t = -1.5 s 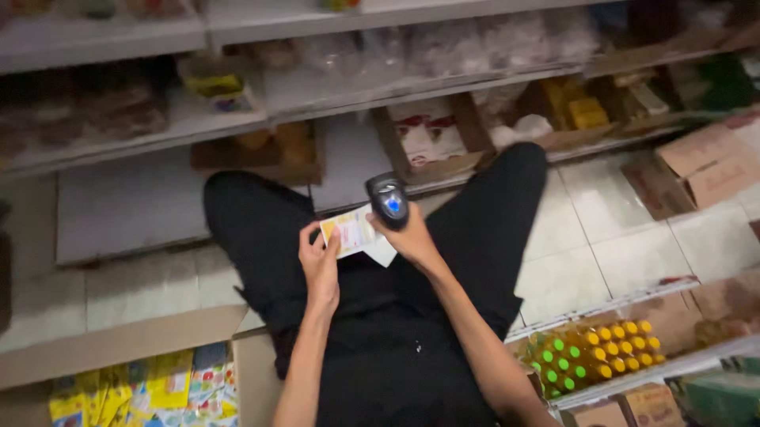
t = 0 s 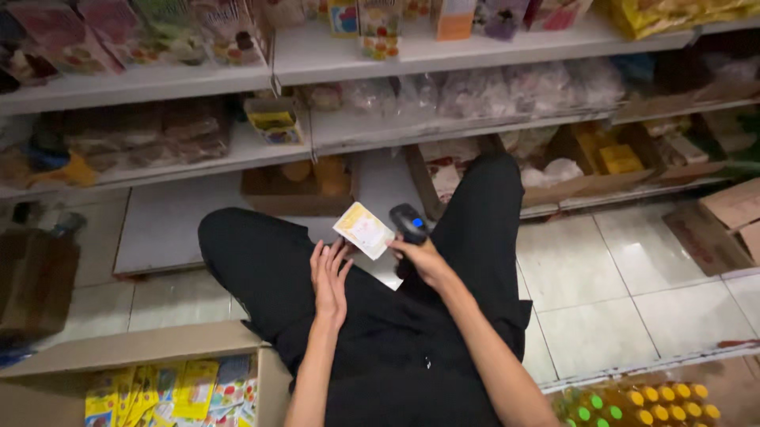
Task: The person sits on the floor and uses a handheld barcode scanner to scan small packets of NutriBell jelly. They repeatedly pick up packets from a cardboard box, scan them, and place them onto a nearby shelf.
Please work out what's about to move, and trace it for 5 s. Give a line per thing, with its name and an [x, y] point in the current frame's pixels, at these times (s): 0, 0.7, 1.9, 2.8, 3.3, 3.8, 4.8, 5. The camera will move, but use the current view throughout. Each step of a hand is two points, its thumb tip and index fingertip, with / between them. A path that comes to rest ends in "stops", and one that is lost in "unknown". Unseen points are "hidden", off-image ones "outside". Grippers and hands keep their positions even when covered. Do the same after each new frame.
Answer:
black handheld barcode scanner: [410, 224] [406, 227] [416, 280] [403, 331] [434, 284] [438, 292] [475, 204] [477, 166]
yellow and white jelly packet: [363, 230] [359, 240] [349, 274] [322, 273] [369, 267] [382, 302] [420, 196] [415, 142]
left hand: [327, 257]/[324, 243] [323, 257]/[342, 246] [379, 294]/[347, 264] [352, 297]/[325, 262] [368, 298]/[361, 250] [360, 305]/[330, 254] [412, 218]/[422, 181] [389, 159]/[413, 130]
right hand: [388, 245]/[400, 243] [382, 249]/[393, 247] [388, 291]/[401, 284] [383, 349]/[392, 342] [415, 299]/[426, 284] [416, 304]/[427, 288] [435, 216]/[451, 215] [442, 174]/[442, 170]

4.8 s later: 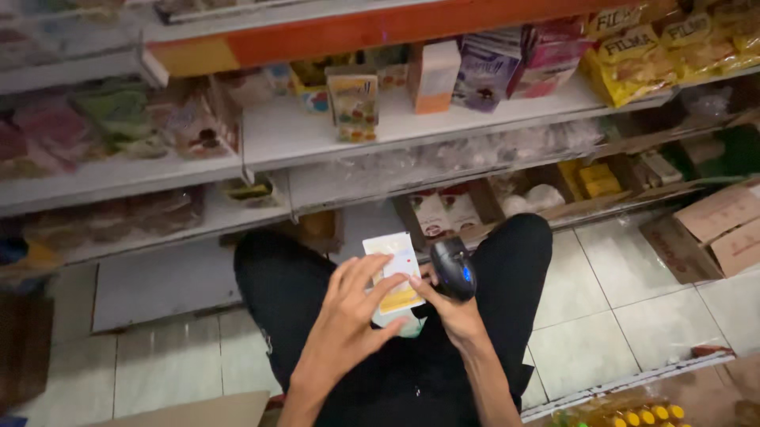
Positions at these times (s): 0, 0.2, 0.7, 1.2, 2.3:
black handheld barcode scanner: [454, 268] [454, 232] [448, 207] [462, 214] [314, 412]
yellow and white jelly packet: [394, 272] [384, 223] [353, 92] [364, 89] hidden
left hand: [386, 308]/[394, 270] [357, 241]/[381, 214] [348, 104]/[350, 73] [343, 99]/[337, 88] [297, 366]/[266, 345]
right hand: [413, 283]/[430, 279] [417, 243]/[417, 237] [408, 220]/[406, 213] [423, 224]/[428, 208] outside

